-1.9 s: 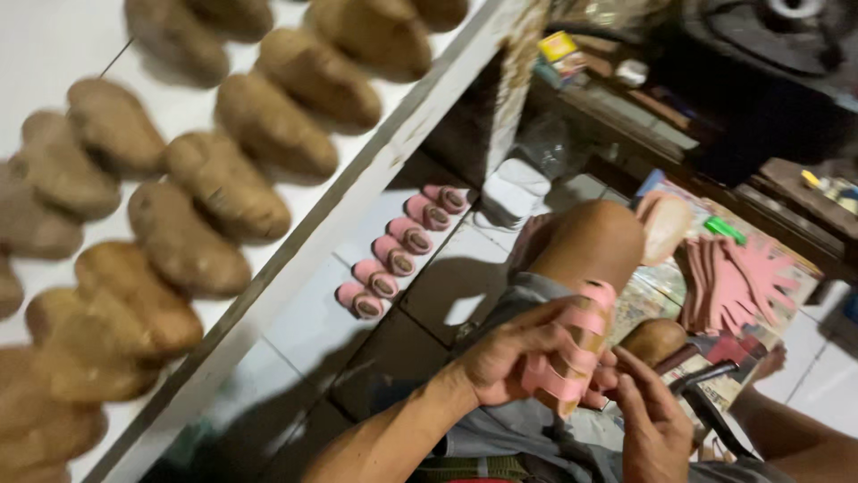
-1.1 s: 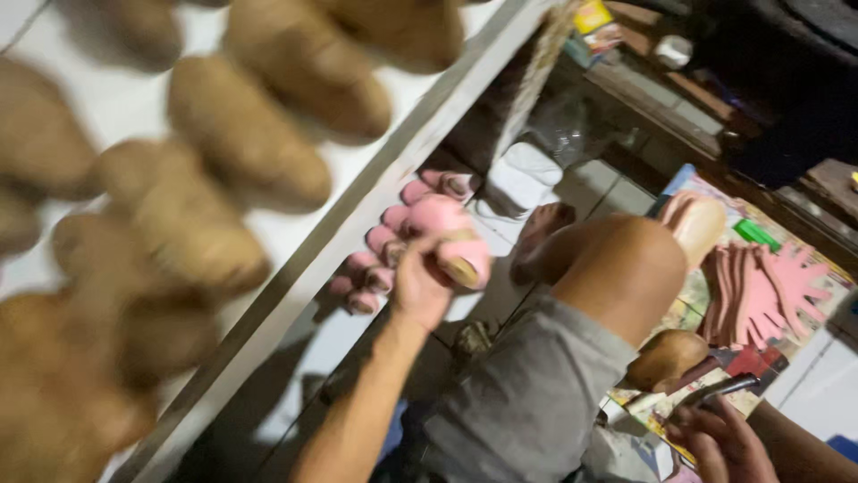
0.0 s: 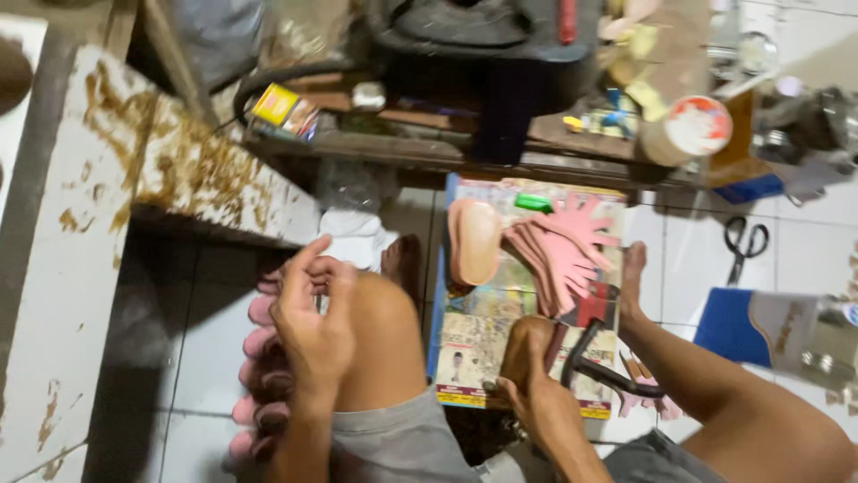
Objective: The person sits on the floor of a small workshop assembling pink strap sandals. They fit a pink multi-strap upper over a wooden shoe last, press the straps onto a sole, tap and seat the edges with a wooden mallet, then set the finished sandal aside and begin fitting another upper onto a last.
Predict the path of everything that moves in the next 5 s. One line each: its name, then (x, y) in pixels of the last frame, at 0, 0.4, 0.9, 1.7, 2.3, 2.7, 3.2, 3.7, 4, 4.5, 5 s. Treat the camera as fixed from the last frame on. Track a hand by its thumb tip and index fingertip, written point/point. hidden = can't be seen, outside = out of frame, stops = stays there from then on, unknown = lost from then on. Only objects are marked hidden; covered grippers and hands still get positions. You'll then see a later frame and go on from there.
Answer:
wooden shoe last: (528, 352) (537, 358) (612, 435) (591, 421) (615, 467) (576, 380) (596, 275) (653, 410) outside (626, 458) outside
pink-edged tan sole: (477, 241) (488, 245) (492, 250) (544, 329) (573, 368) (543, 322) (566, 254) (599, 320) (617, 370) hidden hidden
pink multi-strap upper: (581, 228) (581, 228) (581, 228) (581, 228) (581, 228) (581, 228) (637, 191) (648, 373) (669, 403) (640, 386) (531, 451)
left hand: (348, 263)/(334, 239) (495, 239)/(483, 183) (505, 232)/(494, 198) (598, 467)/(540, 365) outside/(581, 380) (587, 415)/(544, 313) (614, 296)/(582, 235) outside/(619, 322) outside/(621, 380) outside/(575, 358) outside/(600, 473)
right hand: (504, 378)/(539, 326) (528, 364)/(544, 330) (647, 436)/(582, 391) (568, 447)/(617, 396) outside/(633, 452) (585, 315)/(600, 275) (652, 200)/(643, 189) (607, 442)/(664, 413) (622, 481)/(684, 467) outside/(677, 453) outside

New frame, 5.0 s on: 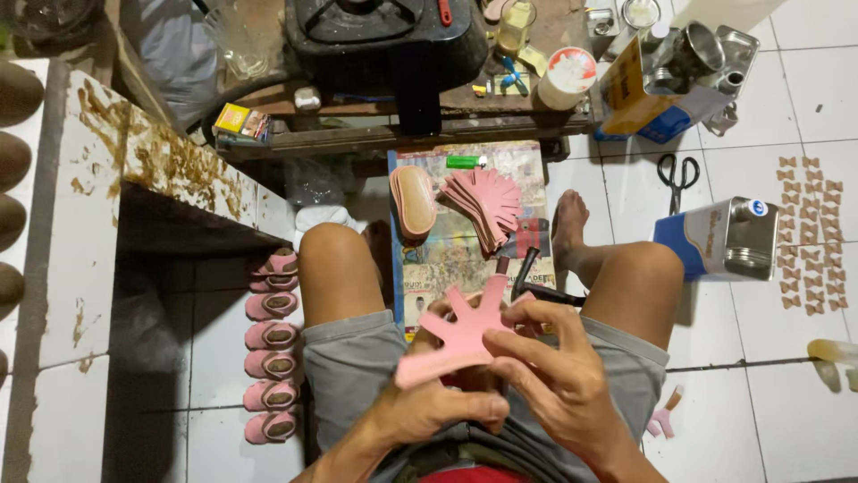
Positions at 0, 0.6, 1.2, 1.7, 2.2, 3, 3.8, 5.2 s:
wooden shoe last: (480, 378) (487, 452) outside outside outside outside stops
pink multi-strap upper: (463, 338) (485, 406) (477, 476) (483, 476) (482, 473) outside outside (480, 481)
left hand: (497, 406)/(490, 317) outside/(495, 366) outside/(483, 442) outside/(476, 458) stops
right hand: (498, 362)/(497, 333) (500, 425)/(492, 384) outside/(484, 477) outside/(480, 470) outside/(468, 463) (510, 470)/(464, 442) (500, 463)/(448, 431) outside/(482, 482)

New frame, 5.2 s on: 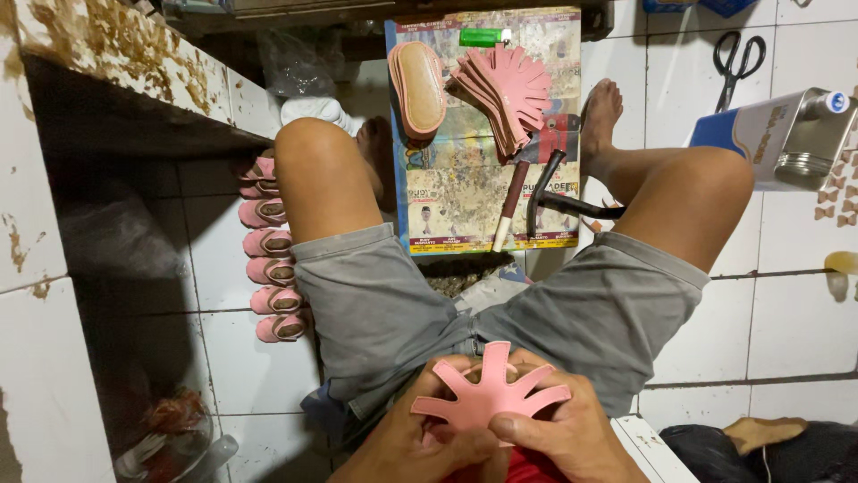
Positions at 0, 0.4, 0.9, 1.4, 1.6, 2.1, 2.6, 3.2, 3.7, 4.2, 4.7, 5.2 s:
wooden shoe last: (489, 459) (490, 460) (488, 462) (471, 475) (462, 475) (456, 482) (424, 444) (495, 481) (519, 469) (504, 419) (489, 400) (520, 453)
pink-edged tan sole: hidden hidden hidden (466, 379) (453, 377) (442, 388) (427, 428) hidden hidden hidden hidden (546, 365)
pink multi-strap upper: (491, 398) (490, 398) (489, 397) (455, 417) (445, 415) (434, 428) (428, 474) (504, 411) (555, 423) (525, 361) (503, 343) (555, 403)
left hand: (489, 439)/(486, 373) (479, 431)/(482, 373) (483, 439)/(479, 374) (450, 449)/(455, 378) (441, 448)/(454, 377) (423, 448)/(444, 389) (454, 459)/(460, 389) (498, 457)/(505, 379) (491, 429)/(486, 421) (466, 361)/(483, 355) (454, 347)/(476, 338) (488, 393)/(493, 406)
right hand: (500, 426)/(491, 395) (502, 427)/(481, 385) (501, 430)/(477, 382) (492, 443)/(487, 421) (493, 431)/(480, 423) (492, 434)/(482, 436) (475, 460)/(414, 377) (520, 449)/(484, 382) (576, 447)/(542, 380) (541, 378)/(512, 329) (523, 368)/(503, 314) (584, 414)/(542, 363)

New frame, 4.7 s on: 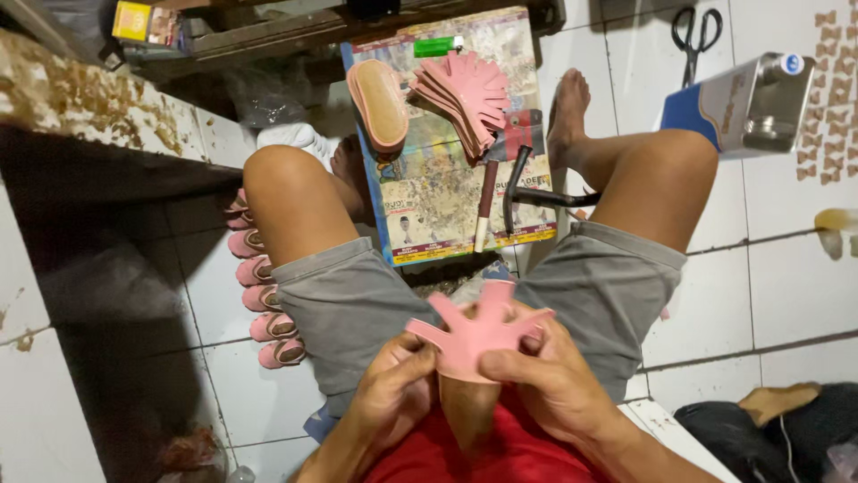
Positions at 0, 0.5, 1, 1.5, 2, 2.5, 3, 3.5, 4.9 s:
wooden shoe last: (471, 398) (508, 448) (507, 448) (461, 460) (470, 465) (466, 456) (465, 435) hidden (447, 445)
pink-edged tan sole: hidden (525, 358) (529, 389) hidden hidden hidden hidden hidden hidden
pink multi-strap upper: (479, 341) (537, 393) (537, 435) (463, 399) (485, 421) (478, 419) (479, 416) (493, 447) (426, 422)
left hand: (432, 351)/(454, 340) (467, 391)/(475, 404) (482, 427)/(529, 305) (455, 418)/(449, 375) (476, 435)/(469, 387) (466, 434)/(462, 382) (470, 437)/(471, 388) (469, 464)/(475, 440) (403, 433)/(416, 385)
right hand: (497, 363)/(477, 312) (567, 401)/(526, 356) (565, 449)/(521, 381) (481, 416)/(458, 329) (478, 362)/(492, 368) (488, 365)/(483, 356) (502, 386)/(492, 373) (538, 464)/(517, 439) (464, 380)/(463, 385)

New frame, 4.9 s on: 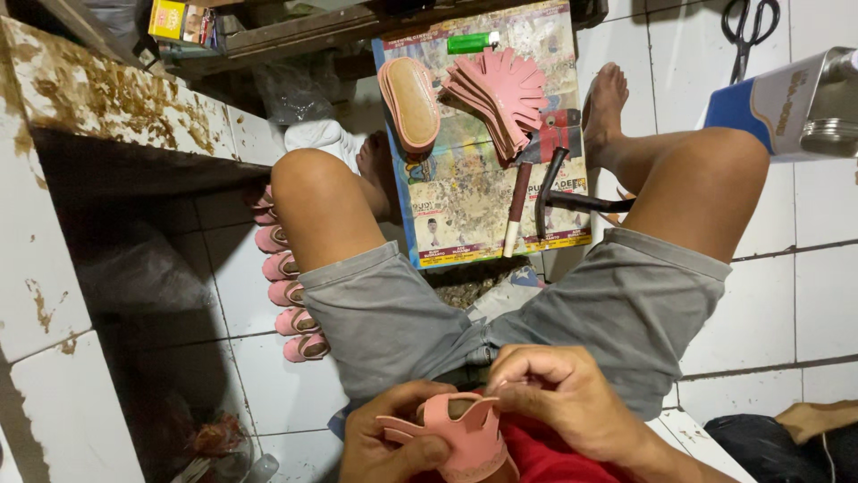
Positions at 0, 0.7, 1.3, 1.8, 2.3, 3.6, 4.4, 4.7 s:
wooden shoe last: (480, 463) (480, 436) (494, 472) (489, 456) (493, 465) outside (512, 479) (505, 462)
pink multi-strap upper: (459, 437) (469, 450) (487, 432) (496, 443) (515, 469) (524, 450) (525, 436) (506, 411)
left hand: (436, 449)/(447, 397) (470, 448)/(483, 393) (481, 439)/(484, 388) (484, 462)/(488, 402) outside/(503, 405) (487, 453)/(498, 430) (503, 417)/(515, 399) (498, 433)/(503, 390)
right hand: (498, 395)/(497, 401) (506, 430)/(434, 349) (529, 385)/(520, 380) (521, 397)/(527, 411) (546, 460)/(485, 340) (551, 464)/(538, 333) (550, 456)/(549, 317) (524, 435)/(522, 323)

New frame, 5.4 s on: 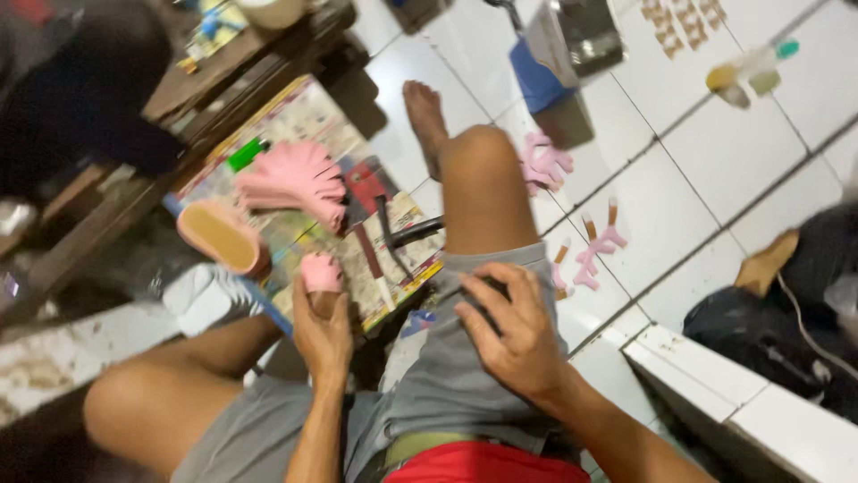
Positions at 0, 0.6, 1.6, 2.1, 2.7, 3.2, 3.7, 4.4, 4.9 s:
wooden shoe last: (323, 295) (325, 294) (325, 294) (325, 294) (325, 294) (325, 294) (325, 279) (342, 310) (352, 309)
pink multi-strap upper: (320, 272) (316, 264) (316, 264) (316, 264) (316, 264) (316, 264) (321, 258) (295, 310) (301, 318)
pink heel and ankle strap: hidden (540, 178) (495, 220) (358, 357) (357, 379) (353, 324) (394, 284) (341, 327) (350, 337)
left hand: (344, 296)/(305, 272) (510, 250)/(520, 225) (456, 205)/(481, 193) (350, 373)/(366, 375) (351, 390)/(365, 393) (341, 340)/(356, 330) (340, 278)/(273, 256) (315, 339)/(314, 297) (289, 368)/(319, 315)
right hand: (464, 310)/(465, 279) (540, 182)/(541, 157) (556, 218)/(533, 205) (403, 346)/(384, 291) (372, 376)/(357, 308) (375, 364)/(364, 342) (416, 304)/(414, 289) (372, 350)/(345, 306) (374, 344)/(358, 297)

